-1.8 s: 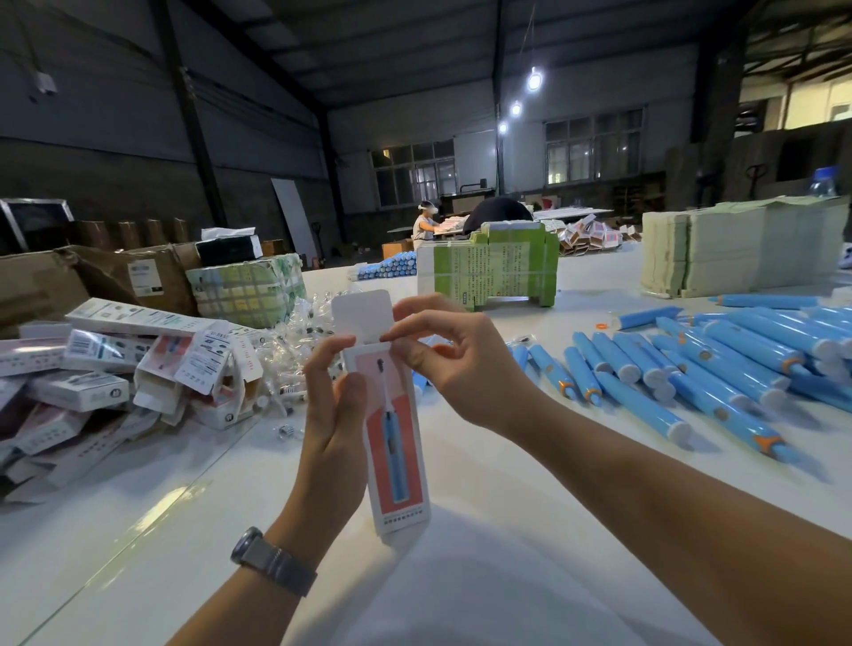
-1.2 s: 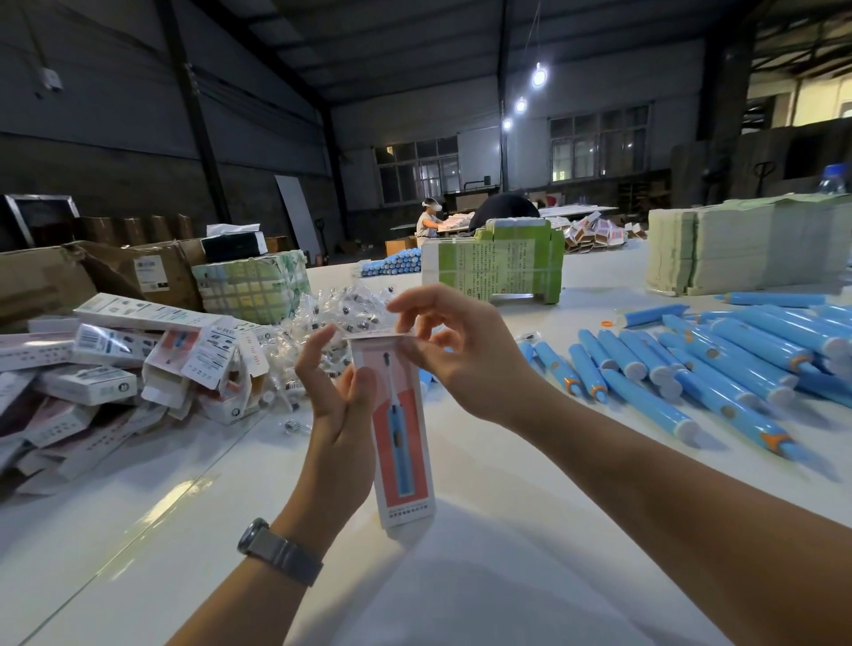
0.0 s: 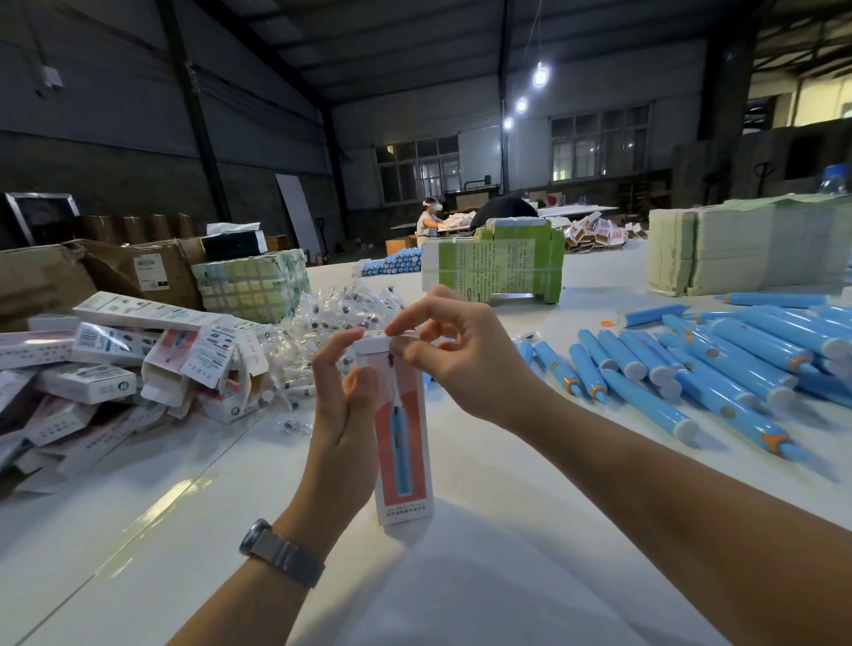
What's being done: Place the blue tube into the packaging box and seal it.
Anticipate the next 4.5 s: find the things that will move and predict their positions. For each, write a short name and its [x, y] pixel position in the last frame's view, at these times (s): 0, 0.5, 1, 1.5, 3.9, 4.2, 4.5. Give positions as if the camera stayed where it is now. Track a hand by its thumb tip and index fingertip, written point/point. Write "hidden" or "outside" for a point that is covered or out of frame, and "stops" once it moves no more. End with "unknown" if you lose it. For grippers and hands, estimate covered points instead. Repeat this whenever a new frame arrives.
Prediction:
white and pink toothbrush box: [398, 432] [397, 431] [397, 430] [400, 429] outside outside outside
right hand: [389, 338]/[386, 336] [388, 337]/[392, 340] [391, 329]/[390, 330] [399, 323]/[401, 327] outside outside [451, 371]/[442, 367]

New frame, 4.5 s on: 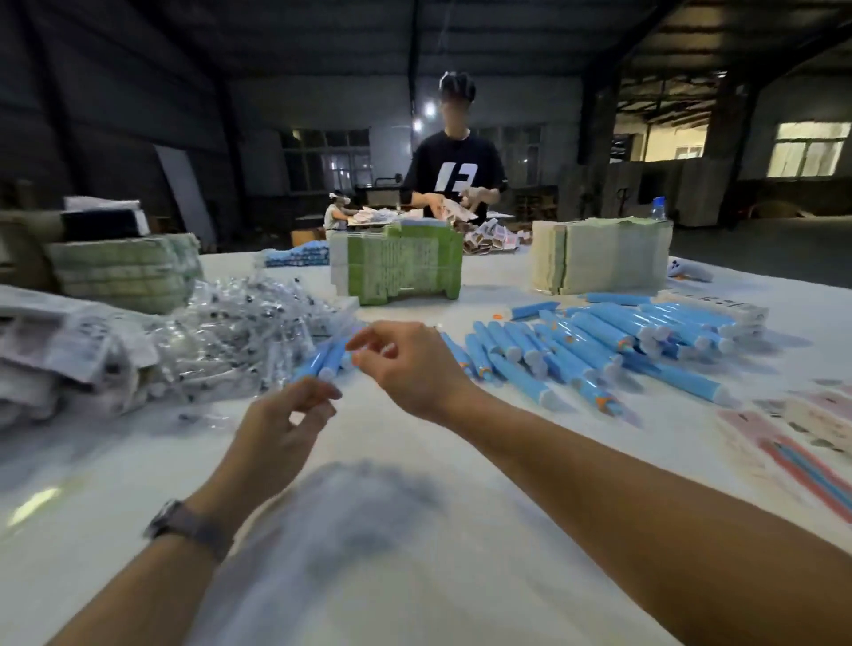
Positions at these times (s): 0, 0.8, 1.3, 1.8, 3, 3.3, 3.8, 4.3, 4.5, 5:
white and pink toothbrush box: hidden [101, 390] [234, 340] [258, 387] [306, 403] [313, 397] [323, 408] [311, 414] [323, 415] [290, 398]
blue toothbrush handle tube: [457, 354] [457, 354] [457, 354] [457, 354] [444, 347] [411, 292] [377, 224] [352, 263] [349, 274] hidden
left hand: [323, 409]/[340, 403] [145, 418]/[145, 403] [220, 290]/[193, 305] [259, 337]/[257, 333] [245, 324]/[337, 349] [271, 339]/[351, 367] [291, 353]/[362, 392] [266, 340]/[343, 376] [294, 351]/[358, 393] [253, 335]/[320, 360]
right hand: [354, 354]/[346, 351] [263, 389]/[253, 388] [266, 366]/[286, 324] [246, 383]/[256, 343] [447, 332]/[439, 328] [418, 244]/[423, 254] [459, 140]/[437, 165] [391, 162]/[388, 187] [356, 169]/[366, 195] [310, 294]/[312, 269]

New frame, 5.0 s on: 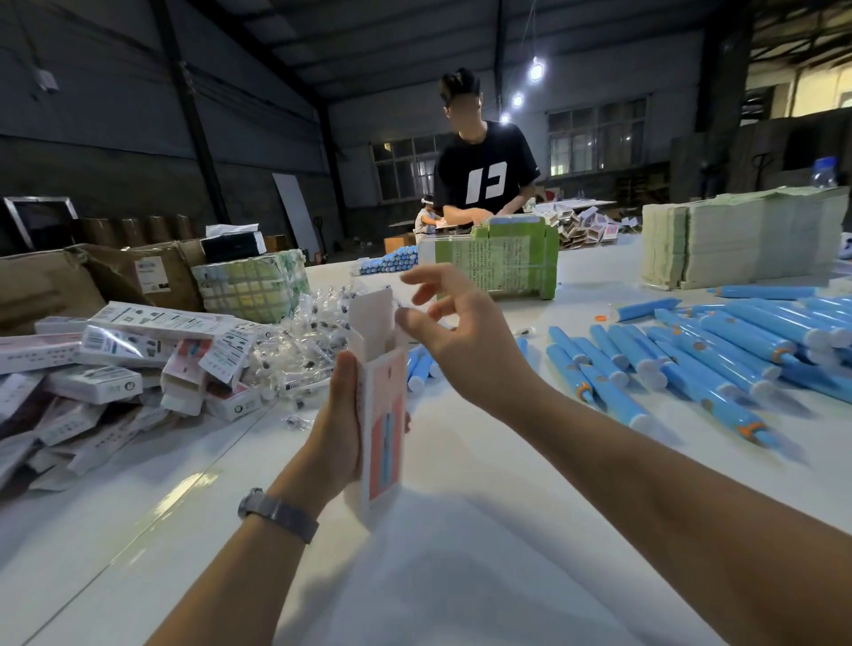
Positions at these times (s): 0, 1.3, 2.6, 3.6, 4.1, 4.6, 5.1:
white and pink toothbrush box: [381, 413] [315, 405] [385, 414] [395, 418] [393, 420] [398, 425] [400, 424]
brush head in clear wrapper: [301, 424] [355, 399] hidden hidden hidden hidden hidden
left hand: [344, 351]/[410, 372] [257, 345]/[334, 354] [334, 352]/[412, 373] [375, 347]/[357, 324] [365, 351]/[370, 333] [366, 352]/[374, 338] [366, 351]/[380, 345]
right hand: [398, 306]/[400, 280] [355, 408]/[357, 395] [376, 328]/[383, 338] [362, 334]/[378, 352] [392, 340]/[384, 301] [397, 343]/[397, 322] [390, 334]/[408, 307]

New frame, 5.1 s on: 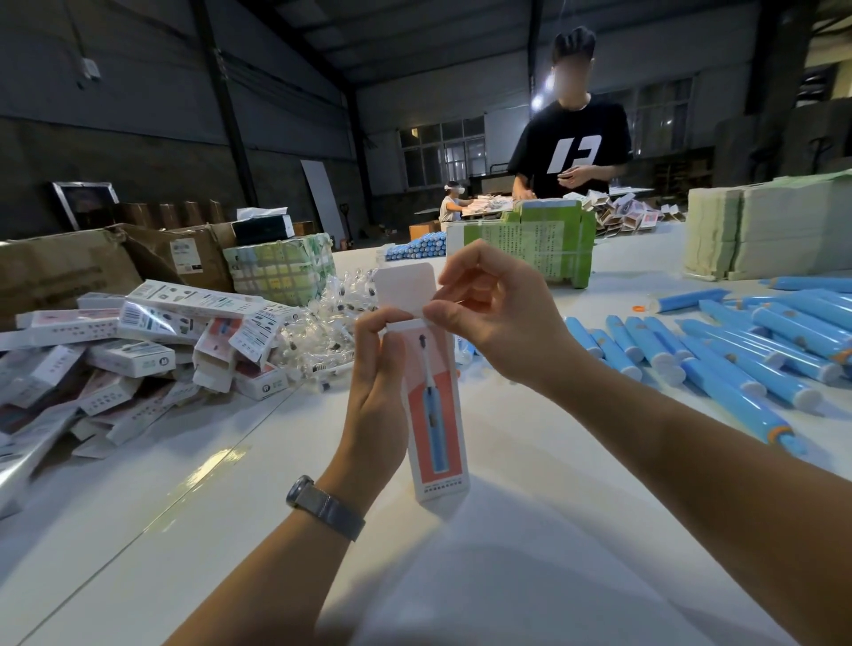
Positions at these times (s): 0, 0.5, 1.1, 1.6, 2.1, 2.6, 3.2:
left hand: [397, 331]/[412, 325] [398, 332]/[384, 302] [399, 331]/[391, 311] [400, 331]/[405, 314] [393, 328]/[400, 321] [412, 333]/[409, 318] [409, 334]/[409, 304]
right hand: [422, 314]/[443, 286] [421, 314]/[433, 269] [419, 319]/[421, 305] [431, 322]/[430, 308] [436, 320]/[425, 318] [424, 321]/[417, 317] [418, 310]/[407, 310]

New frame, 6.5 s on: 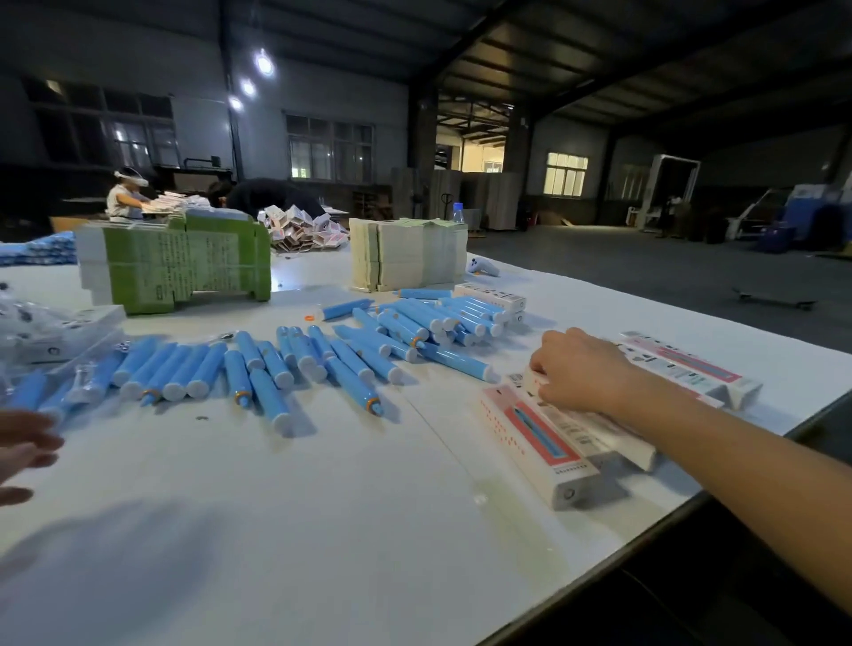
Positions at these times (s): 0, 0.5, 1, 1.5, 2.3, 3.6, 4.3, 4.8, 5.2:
blue toothbrush handle tube: [238, 377] [238, 377] [238, 377] [238, 377] [238, 377] [165, 324] outside hidden hidden

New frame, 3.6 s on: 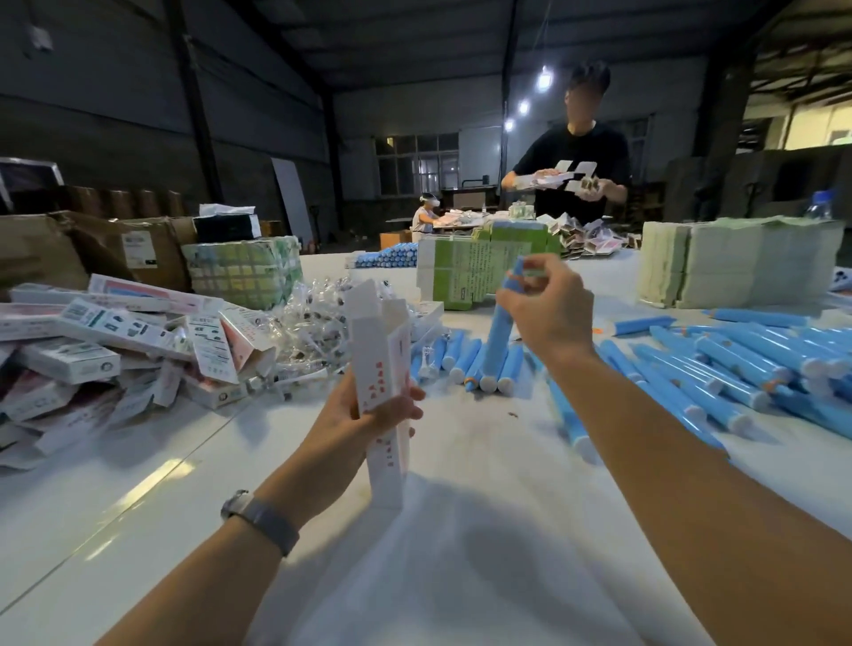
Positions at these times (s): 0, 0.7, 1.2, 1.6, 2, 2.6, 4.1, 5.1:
white and pink toothbrush box: [383, 400] [384, 413] [367, 413] [281, 390] [269, 383] [301, 397] [345, 417] [357, 414]
blue toothbrush handle tube: [502, 326] [403, 280] hidden hidden hidden hidden hidden hidden
brush head in clear wrapper: hidden hidden hidden hidden [355, 384] [340, 310] hidden hidden
left hand: [411, 407]/[405, 367] [411, 430]/[415, 388] [395, 415]/[397, 375] [303, 379]/[307, 356] [299, 369]/[293, 357] [341, 397]/[335, 373] [374, 417]/[381, 390] [344, 356]/[327, 310]
right hand: [503, 288]/[515, 265] [391, 243]/[408, 185] [367, 305]/[371, 324] [392, 328]/[383, 314] [373, 394]/[360, 378] [354, 281]/[349, 285] [321, 329]/[339, 340] [358, 327]/[358, 289]

